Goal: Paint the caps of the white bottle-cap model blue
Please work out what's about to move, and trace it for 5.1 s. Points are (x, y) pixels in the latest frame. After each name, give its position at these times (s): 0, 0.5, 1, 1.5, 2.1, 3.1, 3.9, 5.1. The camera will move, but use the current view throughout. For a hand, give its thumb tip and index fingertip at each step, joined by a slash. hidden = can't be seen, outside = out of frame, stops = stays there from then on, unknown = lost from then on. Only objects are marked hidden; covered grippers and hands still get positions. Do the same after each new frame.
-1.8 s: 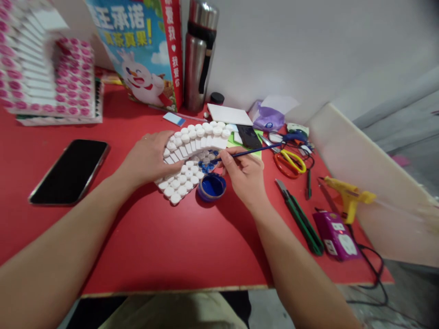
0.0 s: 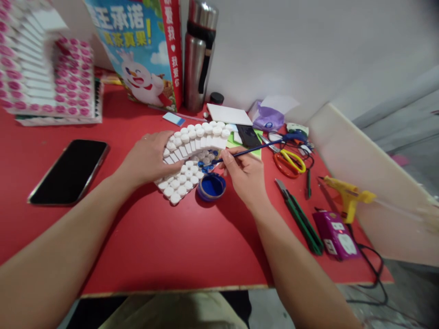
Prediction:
blue paintbrush: (244, 153) (245, 152) (263, 148) (271, 153) (251, 155) (251, 155) (255, 152) (250, 155)
right hand: (222, 150)/(222, 160) (223, 149)/(222, 159) (244, 139)/(238, 153) (244, 153)/(234, 172) (228, 157)/(226, 172) (229, 156)/(227, 171) (233, 151)/(231, 170) (226, 151)/(223, 158)

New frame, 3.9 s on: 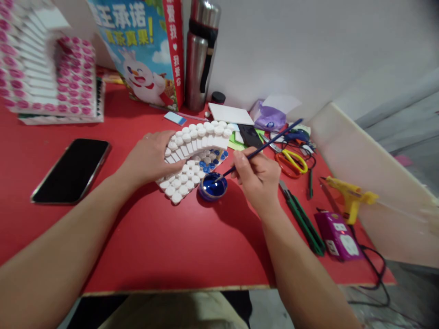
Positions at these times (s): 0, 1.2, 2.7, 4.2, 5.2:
blue paintbrush: (257, 152) (251, 155) (249, 153) stops
right hand: (235, 150)/(232, 170) (228, 150)/(225, 158) (229, 149)/(225, 155) (225, 149)/(223, 157) (224, 151)/(223, 159)

